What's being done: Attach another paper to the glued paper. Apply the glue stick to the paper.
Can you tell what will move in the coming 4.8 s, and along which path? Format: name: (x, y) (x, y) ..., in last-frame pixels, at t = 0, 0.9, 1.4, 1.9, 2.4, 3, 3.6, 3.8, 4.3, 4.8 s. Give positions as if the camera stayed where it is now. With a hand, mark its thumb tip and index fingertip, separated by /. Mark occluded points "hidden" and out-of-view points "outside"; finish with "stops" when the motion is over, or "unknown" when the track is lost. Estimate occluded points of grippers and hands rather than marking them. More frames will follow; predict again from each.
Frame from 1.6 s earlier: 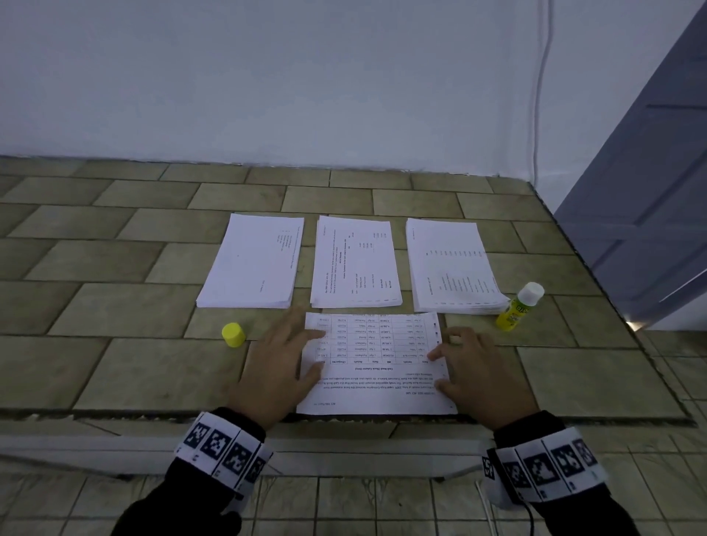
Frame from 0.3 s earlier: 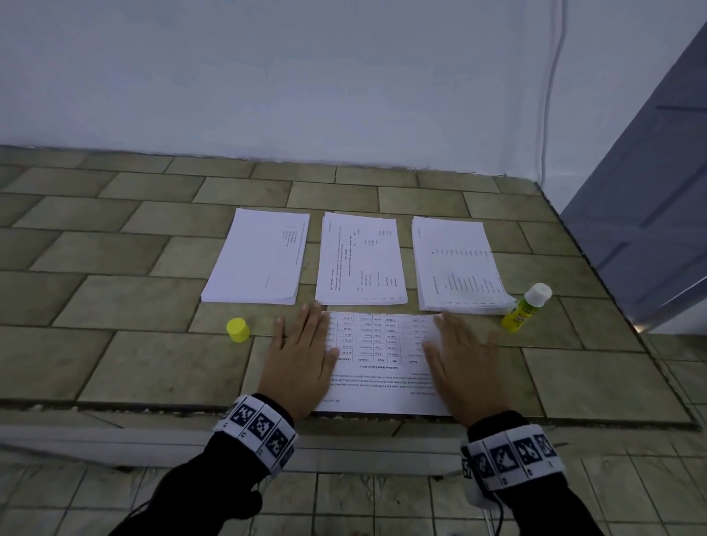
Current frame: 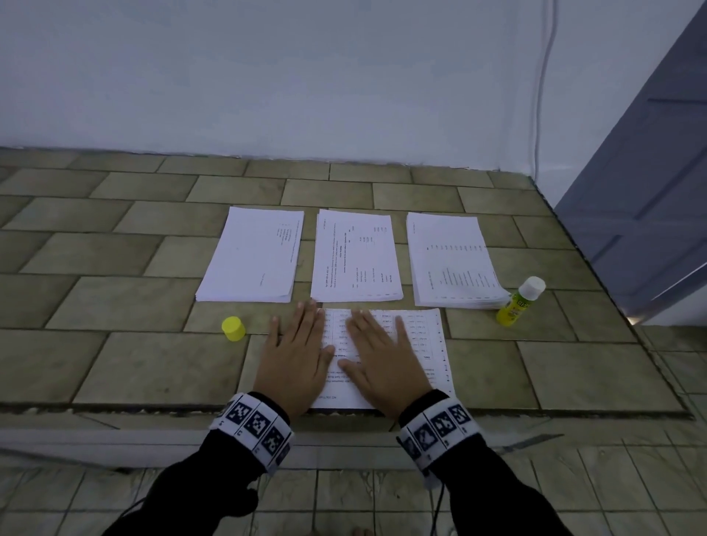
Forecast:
printed sheet with table and paragraph: (376, 358) (376, 358) (379, 360) (380, 369) (390, 350) (356, 258) stops
left hand: (329, 345)/(319, 316) (329, 344)/(319, 321) (351, 356)/(327, 308) (353, 373)/(330, 314) (355, 369)/(330, 307) (352, 363)/(329, 310) (352, 364)/(329, 312) (352, 363)/(329, 311) (341, 351)/(328, 309) (277, 272)/(246, 259)
right hand: (341, 352)/(350, 322) (361, 359)/(371, 318) (428, 340)/(432, 310) (432, 321)/(432, 321) (440, 298)/(431, 302) (400, 267)/(401, 263) (387, 286)/(391, 279) (390, 287)/(391, 280) (437, 252)/(442, 236) (503, 296)/(531, 296)

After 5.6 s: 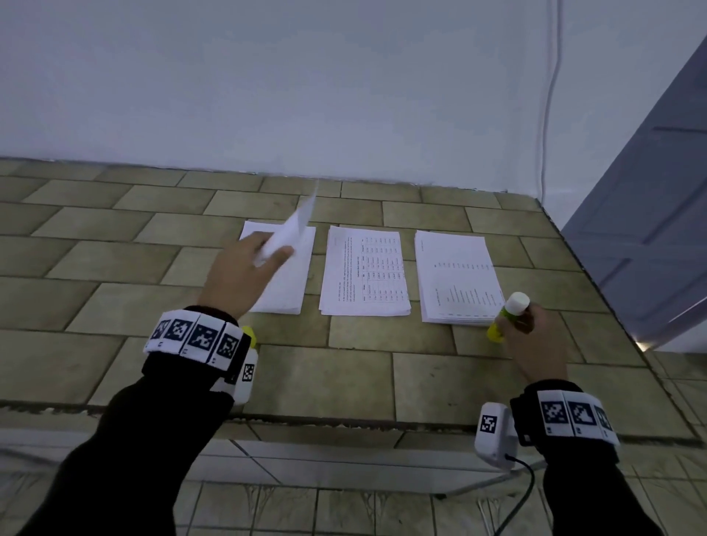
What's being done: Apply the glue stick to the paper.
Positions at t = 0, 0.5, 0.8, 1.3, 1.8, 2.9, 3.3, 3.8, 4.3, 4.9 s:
yellow glue stick: (508, 316) (483, 325) (456, 323) (383, 314) (331, 304) (426, 310) (328, 339) (421, 341) (397, 352) (385, 378)
mostly blank sheet with dashed edge: (286, 233) (396, 360) (388, 369) (374, 386) stops
left hand: (287, 245)/(278, 242) (349, 395)/(366, 357) (342, 395)/(355, 347) (345, 371)/(324, 333) (344, 371)/(321, 333) (348, 382)/(320, 324) (350, 383)/(321, 324) (347, 383)/(320, 322) (325, 358)/(320, 331) (322, 358)/(320, 325)
right hand: (500, 319)/(508, 311) (474, 334)/(481, 310) (451, 331)/(452, 315) (376, 318)/(380, 293) (328, 313)/(332, 302) (412, 315)/(422, 309) (317, 350)/(328, 340) (412, 343)/(422, 346) (388, 360)/(397, 356) (376, 389)/(379, 380)

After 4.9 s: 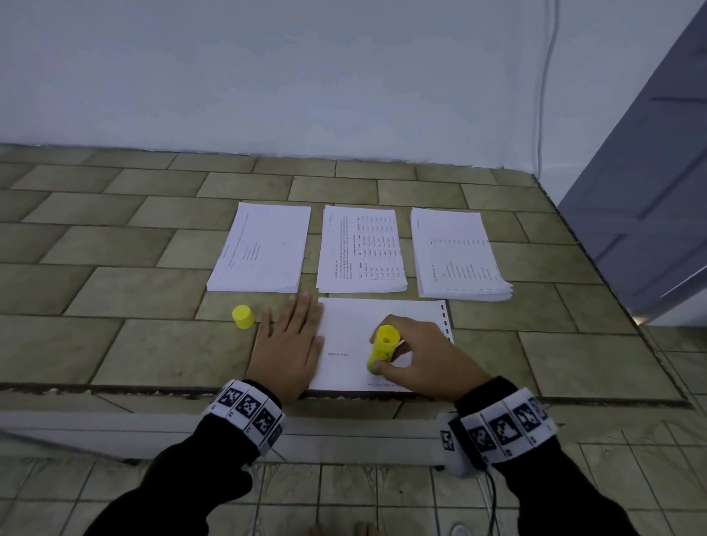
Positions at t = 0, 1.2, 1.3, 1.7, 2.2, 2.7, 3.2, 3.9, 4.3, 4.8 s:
yellow glue stick: (382, 348) (332, 323) (333, 302) (359, 289) (388, 344) (389, 286) (448, 340) (436, 281) (460, 317) (512, 292)
left hand: (321, 334)/(318, 303) (319, 337)/(317, 313) (320, 338)/(317, 311) (335, 339)/(320, 301) (344, 358)/(315, 302) stops
right hand: (374, 361)/(377, 352) (326, 340)/(334, 328) (330, 316)/(335, 304) (358, 303)/(364, 295) (381, 365)/(378, 347) (385, 299)/(387, 291) (436, 359)/(433, 339) (430, 294)/(430, 279) (462, 326)/(463, 315) (499, 301)/(521, 288)

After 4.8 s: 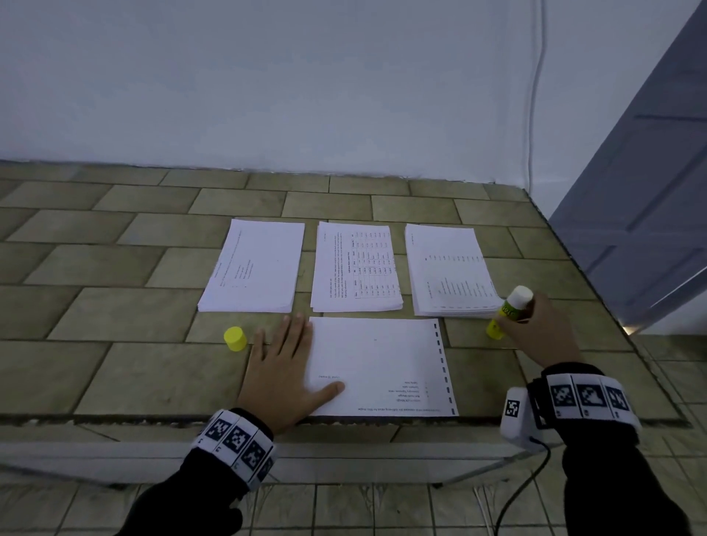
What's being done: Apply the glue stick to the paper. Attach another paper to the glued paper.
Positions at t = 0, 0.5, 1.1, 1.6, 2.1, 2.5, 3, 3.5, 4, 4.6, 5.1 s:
printed sheet with two-column list: (452, 269) (452, 269) (450, 263) (394, 255) (368, 323) (377, 323) (376, 354) (377, 360) stops
left hand: (343, 378)/(309, 326) (342, 379)/(306, 322) (330, 367)/(306, 315) (317, 346)/(306, 309) (306, 328)/(309, 296) (315, 337)/(325, 319) (320, 360)/(325, 349) (321, 369)/(322, 352) (322, 372)/(322, 354) (322, 376)/(323, 357) (327, 372)/(317, 333)
right hand: (496, 319)/(517, 306) (462, 342)/(484, 355) (426, 301)/(441, 290) (409, 290)/(414, 279) (410, 359)/(402, 342) (429, 344)/(428, 330) (429, 371)/(427, 353) (432, 377)/(430, 356) (432, 382)/(431, 355) (432, 382)/(431, 357) (432, 379)/(425, 351)

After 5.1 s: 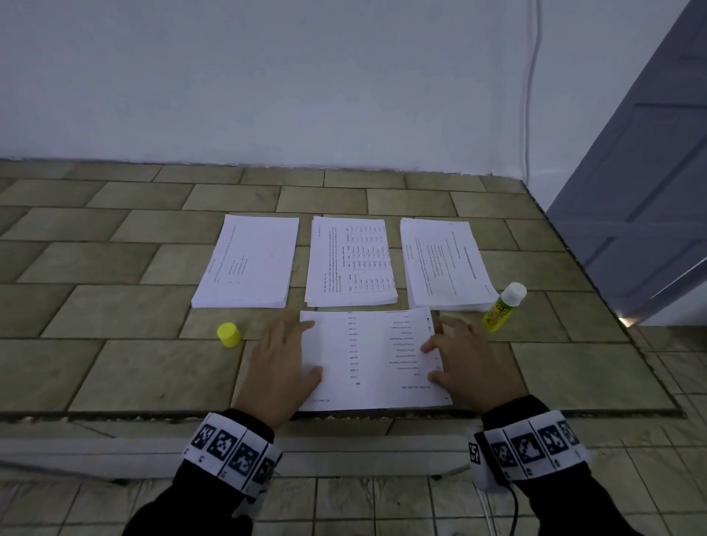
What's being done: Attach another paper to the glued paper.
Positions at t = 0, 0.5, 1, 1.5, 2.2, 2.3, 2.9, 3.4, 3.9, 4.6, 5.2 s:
printed sheet with two-column list: (371, 359) (368, 362) (368, 362) (368, 362) (368, 362) (368, 362) (368, 362) (372, 371) (378, 319) (348, 260) (349, 260)
left hand: (321, 367)/(311, 328) (332, 352)/(312, 328) (330, 352)/(311, 325) (327, 351)/(307, 325) (326, 355)/(305, 326) (326, 355)/(306, 327) (327, 349)/(306, 330) (340, 367)/(309, 317) (338, 362)/(307, 313) (338, 359)/(309, 314) (328, 350)/(309, 311)
right hand: (427, 373)/(420, 344) (349, 358)/(353, 330) (396, 351)/(406, 313) (328, 361)/(343, 348) (341, 366)/(352, 329) (326, 372)/(338, 335) (399, 337)/(405, 308) (403, 330)/(404, 319) (433, 271)/(423, 278) (384, 277)/(386, 266) (389, 260)/(392, 251)

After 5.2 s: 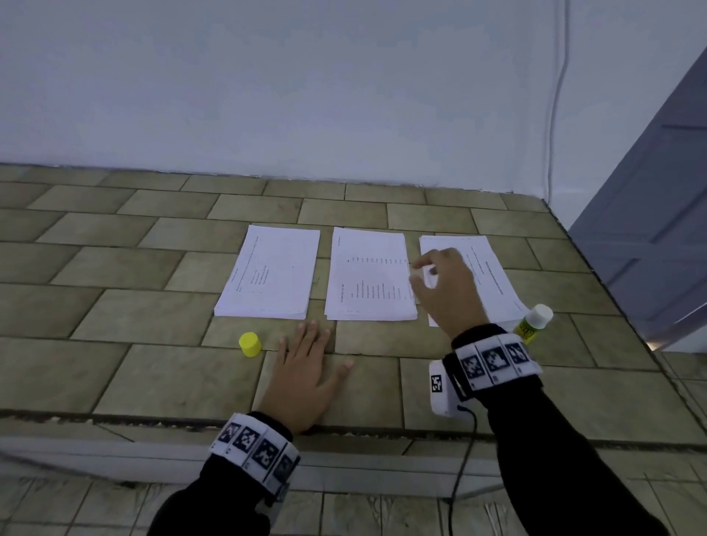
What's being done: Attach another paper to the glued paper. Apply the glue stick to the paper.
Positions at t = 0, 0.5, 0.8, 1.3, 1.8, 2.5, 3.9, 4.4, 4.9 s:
yellow glue stick: (531, 325) (531, 325) (528, 331) (525, 331) (508, 335) (422, 322) (448, 319) (339, 343) (467, 350)
sheet with a few short text lines: (271, 272) (271, 272) (275, 269) (285, 238) (406, 361) (391, 383) (390, 393) stops
left hand: (349, 365)/(328, 324) (299, 281)/(269, 271) (297, 305)/(276, 287) (278, 249)/(264, 244) (359, 391)/(369, 363) (358, 372)/(327, 338) (356, 380)/(326, 327) (362, 389)/(332, 325) (359, 389)/(326, 323)
right hand: (412, 276)/(414, 267) (517, 303)/(565, 291) (512, 334)/(529, 328) (506, 335)/(522, 321) (490, 342)/(501, 314) (410, 329)/(419, 303) (434, 328)/(443, 321) (331, 354)/(343, 347) (450, 350)/(459, 348)

